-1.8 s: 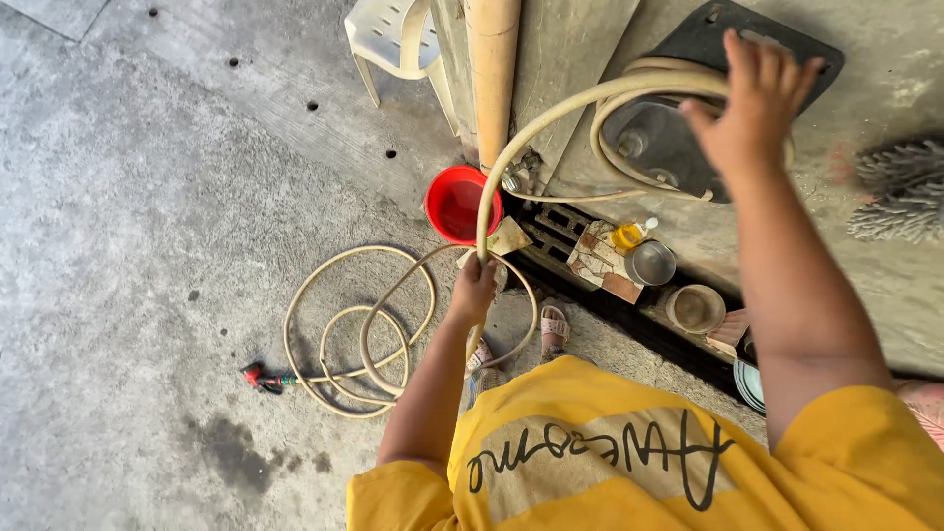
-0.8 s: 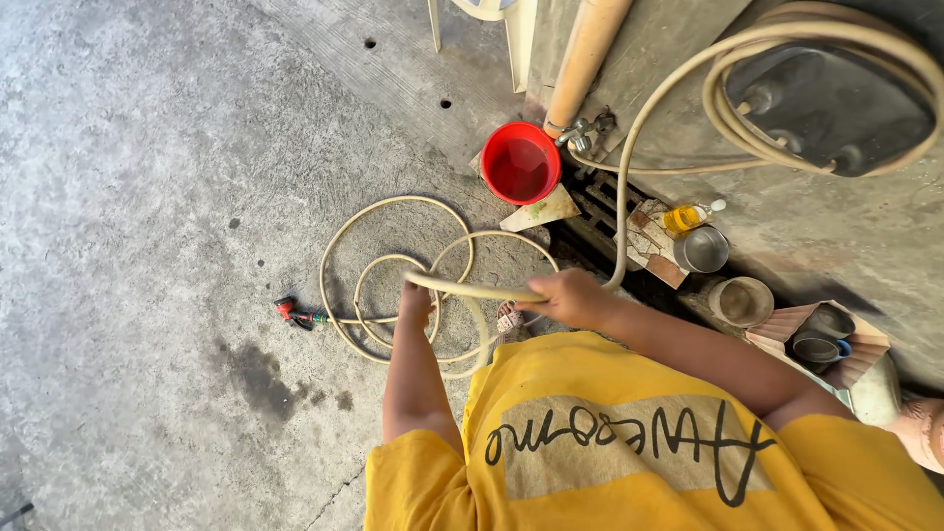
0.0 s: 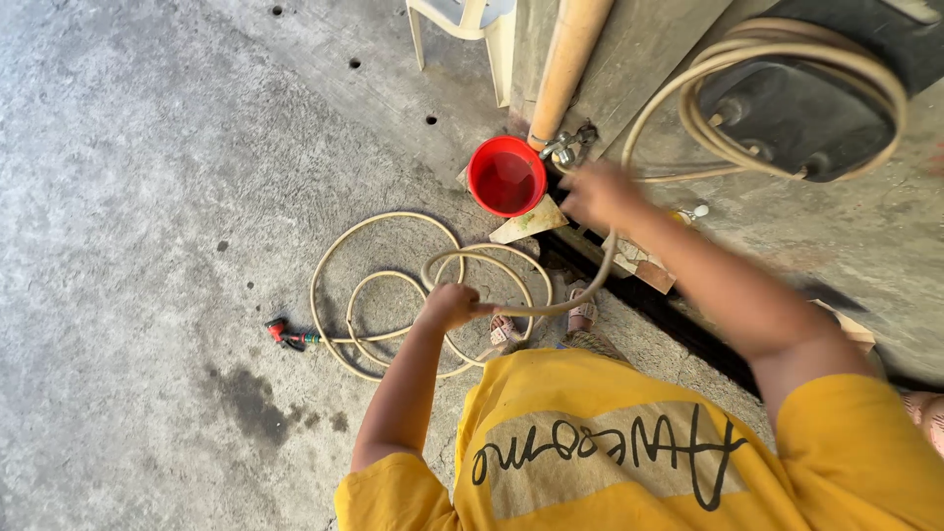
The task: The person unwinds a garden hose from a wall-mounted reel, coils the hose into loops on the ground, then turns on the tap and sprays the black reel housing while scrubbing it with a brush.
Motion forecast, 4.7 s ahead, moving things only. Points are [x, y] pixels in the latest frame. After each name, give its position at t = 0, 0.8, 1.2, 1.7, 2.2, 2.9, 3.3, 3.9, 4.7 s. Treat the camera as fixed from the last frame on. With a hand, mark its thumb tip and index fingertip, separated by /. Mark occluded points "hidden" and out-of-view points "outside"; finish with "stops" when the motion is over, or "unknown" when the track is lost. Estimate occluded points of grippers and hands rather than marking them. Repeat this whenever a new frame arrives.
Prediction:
beige garden hose with red nozzle: [509, 311] [543, 299] [549, 310] [614, 290] [533, 314] [476, 343] [468, 331] [515, 278] [619, 228]
left hand: [498, 312]/[473, 318] [500, 326]/[495, 303] [523, 295]/[517, 271] [603, 305]/[634, 251] [520, 327]/[499, 319] [435, 348]/[440, 322] [442, 340]/[449, 310] [459, 294]/[452, 274] [592, 120]/[591, 74]
right hand: [563, 205]/[568, 186] [676, 92]/[705, 79] [721, 192]/[757, 187] [624, 318]/[651, 306] [570, 319]/[575, 294] [556, 325]/[557, 311] [556, 338]/[558, 325] [703, 225]/[712, 206] [772, 171]/[784, 133]

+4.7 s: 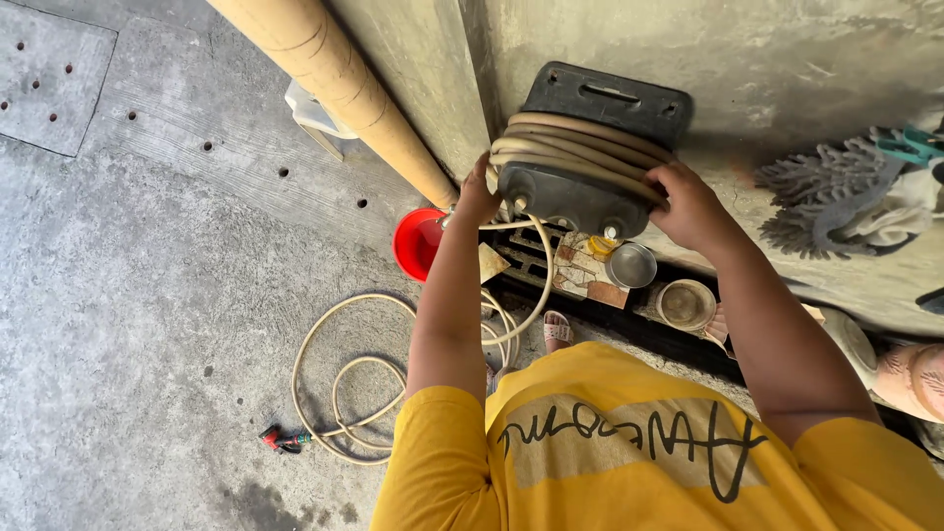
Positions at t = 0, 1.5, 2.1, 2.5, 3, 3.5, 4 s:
beige garden hose with red nozzle: [543, 288] [494, 379] [507, 388] [510, 380] [525, 348] [527, 378] [475, 358]
left hand: [501, 189]/[486, 151] [481, 403]/[465, 392] [481, 410]/[483, 382] [479, 405]/[485, 380] [509, 374]/[509, 351] [495, 407]/[494, 389] [457, 384]/[429, 359]
right hand: [653, 213]/[650, 177] [547, 367]/[538, 372] [562, 224]/[547, 210] [569, 146]/[569, 136] [600, 134]/[576, 116] [558, 300]/[569, 295] [482, 393]/[491, 375]

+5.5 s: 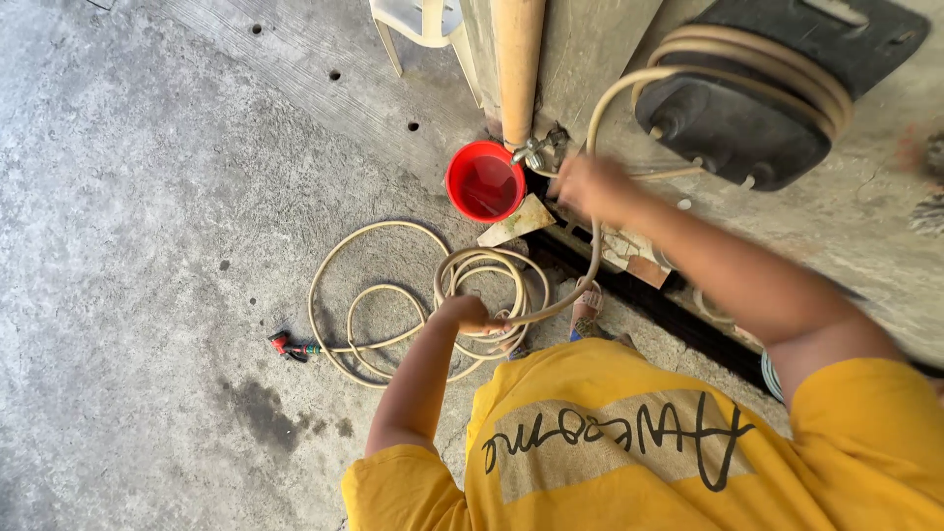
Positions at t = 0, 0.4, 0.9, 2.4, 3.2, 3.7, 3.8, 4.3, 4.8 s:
beige garden hose with red nozzle: [516, 320] [516, 303] [517, 295] [523, 318] [538, 284] [524, 288] [518, 300] [496, 299] [479, 269]
left hand: [510, 329]/[479, 338] [470, 316]/[480, 295] [478, 314]/[487, 295] [514, 328]/[481, 321] [508, 292]/[499, 279] [497, 295]/[488, 282] [488, 307]/[482, 293] [459, 281]/[453, 267] [523, 289]/[512, 308]
right hand: [570, 194]/[566, 198] [642, 90]/[654, 73] [702, 133]/[707, 107] [601, 238]/[592, 227] [623, 93]/[631, 84] [682, 157]/[712, 162] [667, 191]/[691, 189] [530, 333]/[536, 322] [521, 330]/[536, 309]

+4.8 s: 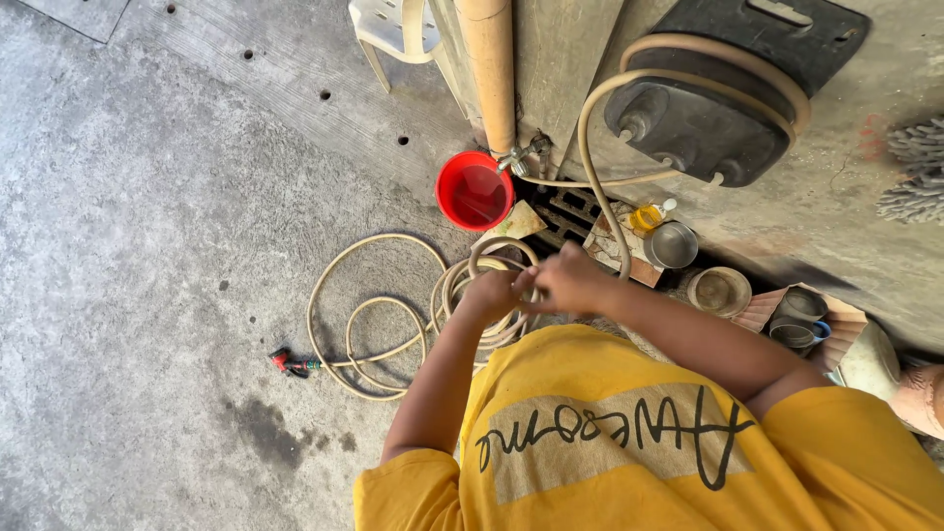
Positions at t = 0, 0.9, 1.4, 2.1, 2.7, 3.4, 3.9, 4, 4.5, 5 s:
beige garden hose with red nozzle: [487, 258] [517, 295] [523, 317] [524, 288] [542, 273] [525, 315] [470, 337] [464, 336] [452, 340] [412, 356]
left hand: [531, 274]/[520, 294] [494, 271]/[485, 293] [486, 319]/[477, 335] [540, 307]/[530, 273] [538, 284]/[497, 276] [506, 318]/[475, 303] [432, 348]/[404, 348] [429, 345]/[399, 346] [447, 349]/[420, 354] [422, 360]/[396, 361]
right hand: [532, 313]/[544, 293] [638, 78]/[663, 65] [591, 227]/[621, 227] [529, 304]/[543, 288] [600, 105]/[616, 98] [652, 169]/[668, 166] [533, 250]/[539, 248] [519, 265]/[519, 253] [481, 311]/[473, 291] [460, 316]/[455, 297]

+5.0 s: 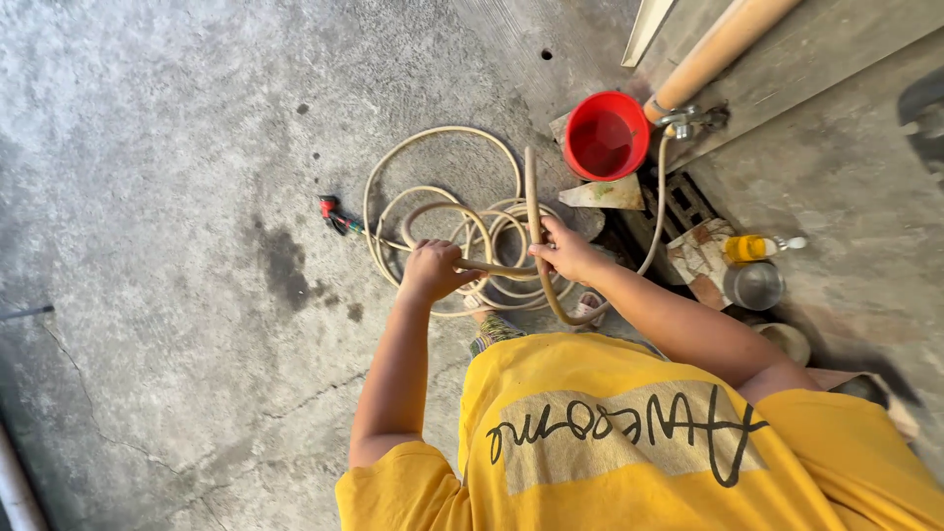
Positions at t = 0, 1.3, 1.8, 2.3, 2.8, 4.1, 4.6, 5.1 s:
beige garden hose with red nozzle: [487, 267] [418, 216] [434, 213] [411, 220] [403, 212] stops
left hand: [482, 277]/[455, 269] [433, 260]/[421, 241] [434, 258]/[433, 236] [427, 256]/[430, 246] [513, 260]/[520, 252] outside outside outside
right hand: [531, 249]/[531, 229] [477, 229]/[481, 223] [453, 225]/[457, 220] [449, 270]/[447, 242] [562, 281]/[562, 281] outside unknown

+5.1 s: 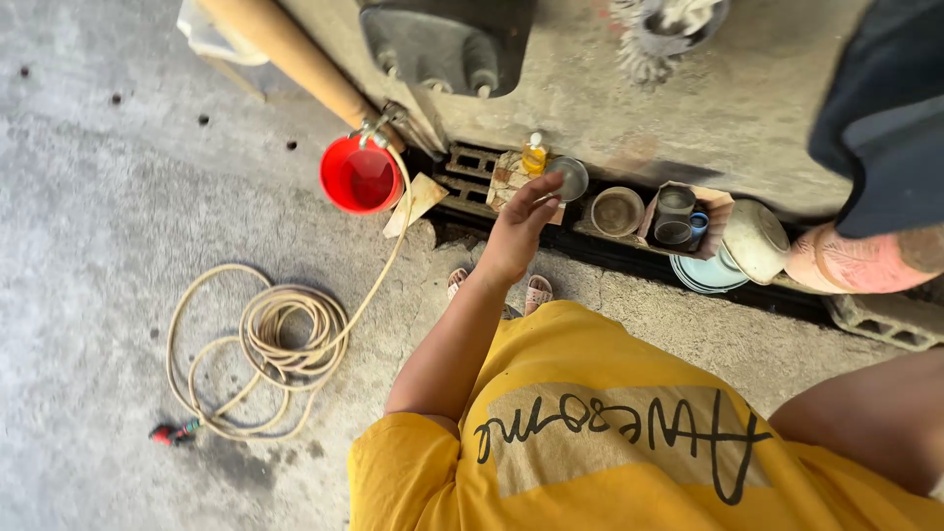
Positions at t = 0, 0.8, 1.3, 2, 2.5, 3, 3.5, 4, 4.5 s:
white scrub brush: hidden [380, 271] [324, 236] [337, 214] [342, 212] [314, 235] [269, 304] [244, 378] [191, 416]
metal tap handle: [378, 137] [378, 137] [378, 137] [425, 166] [439, 161] [404, 161] stops
left hand: [556, 205]/[560, 175] [393, 298]/[365, 252] [342, 244]/[306, 229] [355, 215]/[323, 210] [358, 213]/[326, 207] [320, 228]/[313, 245] [262, 309]/[264, 313] [235, 418]/[222, 423] [194, 442]/[180, 443]
right hand: [857, 168]/[898, 136] [373, 277]/[373, 252] [421, 213]/[429, 219] [444, 164]/[449, 168] [442, 170]/[454, 162] [366, 236]/[368, 230] [300, 321]/[288, 312] [264, 391]/[260, 392] [203, 426]/[201, 424]

